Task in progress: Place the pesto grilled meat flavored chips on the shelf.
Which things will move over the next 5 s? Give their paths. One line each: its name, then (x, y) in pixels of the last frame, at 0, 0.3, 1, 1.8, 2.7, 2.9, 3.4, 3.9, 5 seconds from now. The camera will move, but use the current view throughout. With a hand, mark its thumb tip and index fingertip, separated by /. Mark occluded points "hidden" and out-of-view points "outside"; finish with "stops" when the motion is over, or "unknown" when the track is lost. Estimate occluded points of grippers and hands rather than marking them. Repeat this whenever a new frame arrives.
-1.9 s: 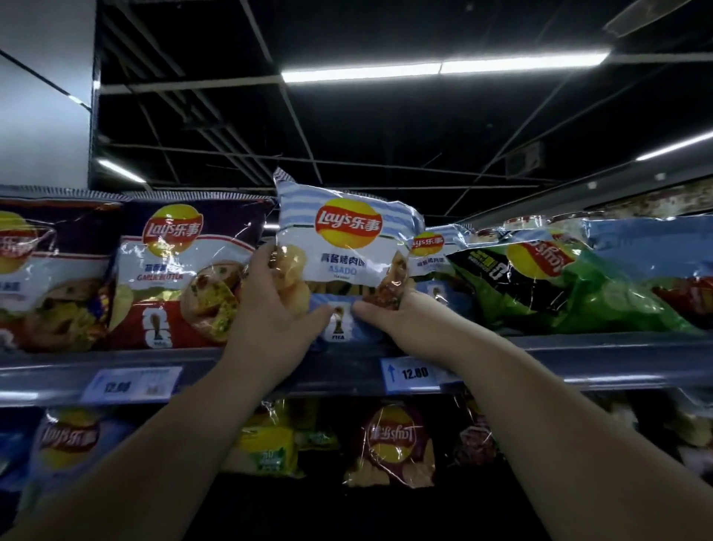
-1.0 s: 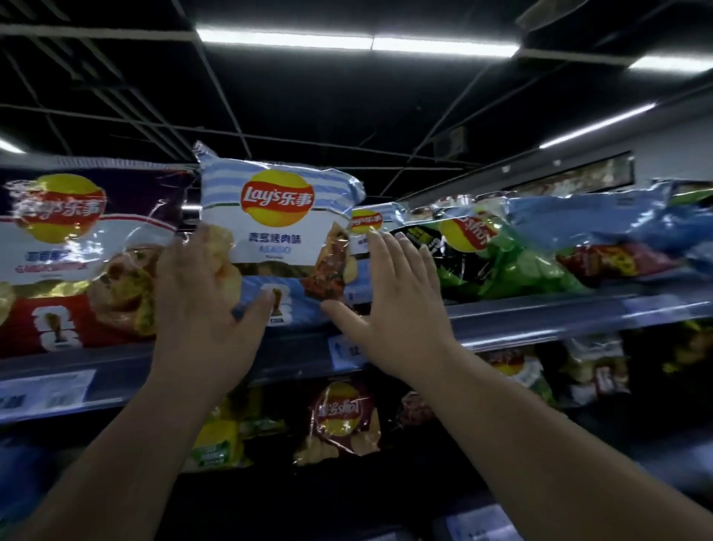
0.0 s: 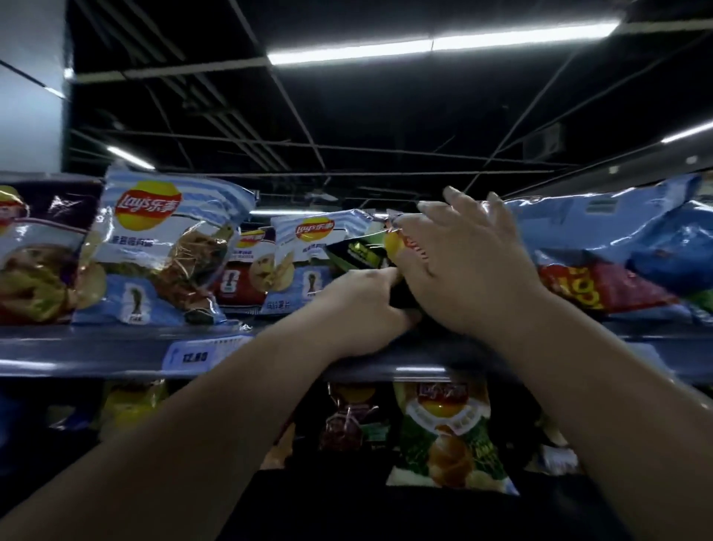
blue-and-white striped Lay's chip bag: (159, 248) (159, 248) (159, 248) (159, 248) (159, 248) (159, 248) (159, 248) hidden (194, 254)
blue-and-white striped Lay's chip bag: (312, 257) (312, 257) (333, 259) (304, 244) (309, 261) (311, 249) (307, 256) stops
green cucumber Lay's chip bag: (379, 257) (424, 271) (435, 273) (442, 268) (439, 269) (438, 267) hidden hidden (440, 275)
left hand: (424, 309)/(412, 293) (318, 276)/(322, 253) (333, 287)/(347, 233) (319, 297)/(327, 230) (309, 286)/(308, 240) (316, 264)/(316, 230) unknown
right hand: (399, 242)/(400, 224) (393, 278)/(414, 267) (431, 272)/(446, 284) stops

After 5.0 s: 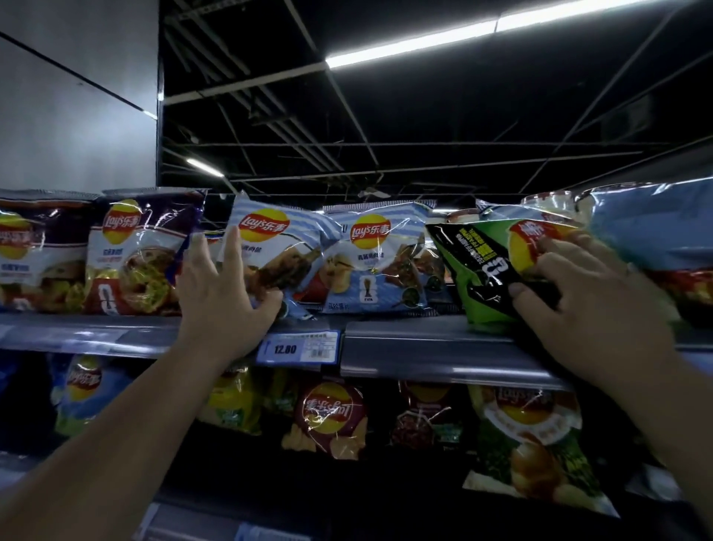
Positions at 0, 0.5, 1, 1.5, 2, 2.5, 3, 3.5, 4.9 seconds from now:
blue-and-white striped Lay's chip bag: (271, 254) (255, 256) stops
green cucumber Lay's chip bag: (524, 273) (508, 274) (479, 209) (437, 214) (473, 250) (477, 238) (482, 223) outside outside
blue-and-white striped Lay's chip bag: (663, 240) (663, 240) (663, 240) (663, 240) (663, 240) (663, 240) (663, 240) (663, 240) outside
left hand: (279, 290)/(230, 227) (502, 296)/(451, 230) (401, 221)/(432, 205) (337, 177)/(351, 159) (434, 317)/(415, 266) (429, 275)/(415, 261) (479, 231)/(466, 251) outside outside
right hand: (511, 283)/(528, 277) (500, 312)/(517, 241) (459, 300)/(529, 185) (427, 265)/(512, 194) (445, 306)/(489, 252) (456, 284)/(498, 250) (629, 274)/(628, 210) outside outside

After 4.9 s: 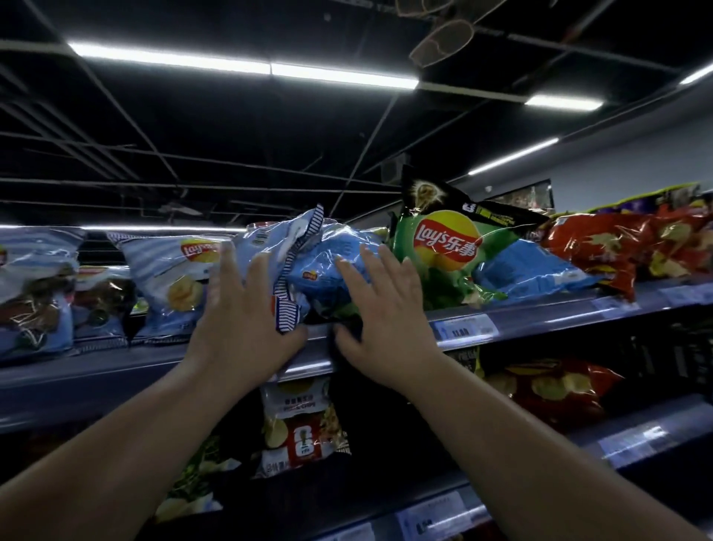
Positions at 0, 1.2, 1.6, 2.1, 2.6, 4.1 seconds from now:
blue-and-white striped Lay's chip bag: (278, 265) (89, 261) (105, 245) (24, 185) outside outside
left hand: (308, 332)/(268, 256) (28, 317)/(30, 288) outside outside outside (181, 333)/(169, 317)
right hand: (337, 326)/(344, 255) (28, 339)/(87, 300) (94, 305)/(132, 277) outside/(56, 77) outside (224, 314)/(242, 272)

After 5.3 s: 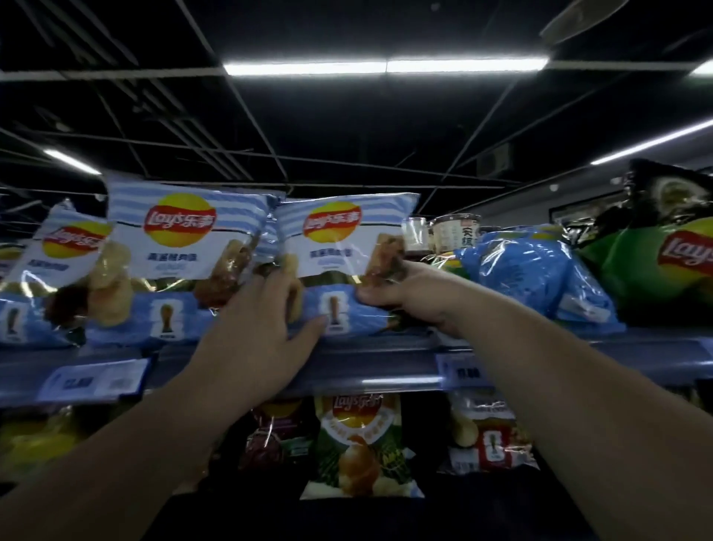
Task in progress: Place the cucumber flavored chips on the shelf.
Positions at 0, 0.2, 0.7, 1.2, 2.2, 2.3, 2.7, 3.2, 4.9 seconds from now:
green cucumber Lay's chip bag: (663, 251) (663, 251) (663, 251) (663, 251) (663, 251) (663, 251) (663, 251) (663, 251) (598, 207)
blue-and-white striped Lay's chip bag: (340, 262) (318, 251) (354, 277) stops
blue lime Lay's chip bag: (535, 279) (535, 279) (512, 276) (513, 240) (515, 237) (535, 243) outside outside hidden
left hand: (326, 312)/(300, 299) (341, 307)/(321, 255) (438, 297)/(420, 252) (486, 273)/(474, 265) (581, 237)/(520, 216) (617, 244)/(537, 222) outside unknown
right hand: (356, 298)/(359, 289) (337, 311)/(335, 298) (508, 289)/(562, 230) (580, 259)/(596, 239) (643, 283)/(620, 230) (674, 298)/(638, 246) outside unknown

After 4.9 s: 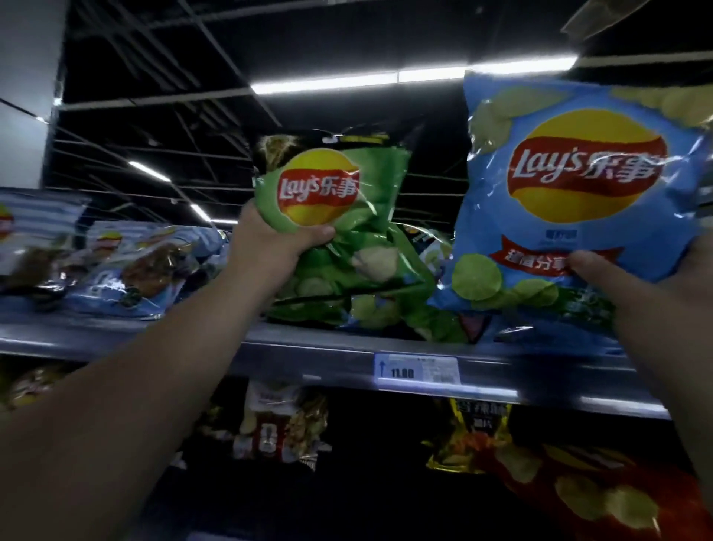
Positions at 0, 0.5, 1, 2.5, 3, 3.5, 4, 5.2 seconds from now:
green cucumber Lay's chip bag: (332, 218) (258, 256) (256, 266) (249, 264) (252, 266) (256, 261) (260, 263) (241, 267)
blue lime Lay's chip bag: hidden (492, 262) (472, 250) (472, 250) (472, 250) hidden hidden hidden
green cucumber Lay's chip bag: (418, 296) (418, 296) (383, 269) (403, 277) (403, 277) (403, 277) (403, 277) (448, 284)
left hand: (334, 231)/(297, 200) (253, 268)/(229, 240) (239, 290)/(218, 251) (227, 285)/(199, 254) (221, 279)/(196, 249) (233, 283)/(203, 253) (230, 269)/(205, 250) (445, 244)/(415, 264)

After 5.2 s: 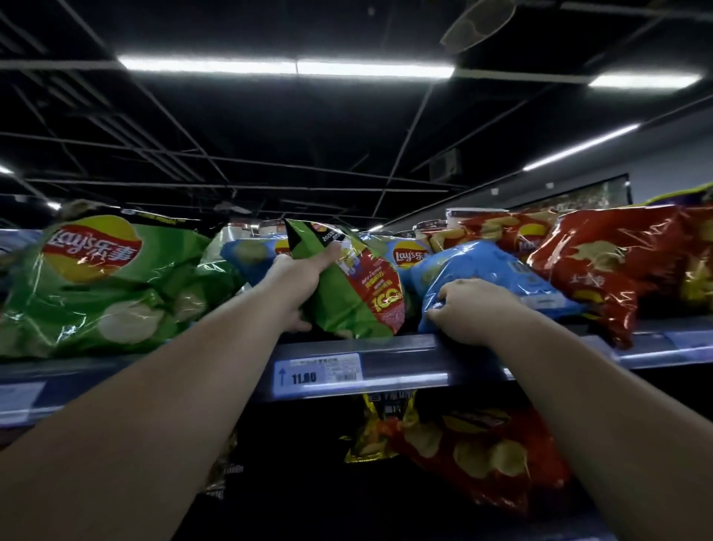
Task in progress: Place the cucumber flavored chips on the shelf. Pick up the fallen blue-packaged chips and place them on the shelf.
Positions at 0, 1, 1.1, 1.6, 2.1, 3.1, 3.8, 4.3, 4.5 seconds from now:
green cucumber Lay's chip bag: (348, 281) (374, 200) (332, 203) (11, 245) (84, 271) (76, 261) (22, 276) hidden hidden
left hand: (342, 241)/(316, 263) (285, 270)/(266, 215) (259, 272)/(240, 206) outside (58, 323)/(44, 288) (33, 256)/(29, 262) (20, 348)/outside outside unknown
right hand: (427, 310)/(440, 306) (387, 245)/(390, 212) (363, 249)/(364, 208) (39, 278)/(122, 242) (109, 336)/(162, 297) (90, 272)/(128, 279) (76, 338)/(143, 267) outside unknown

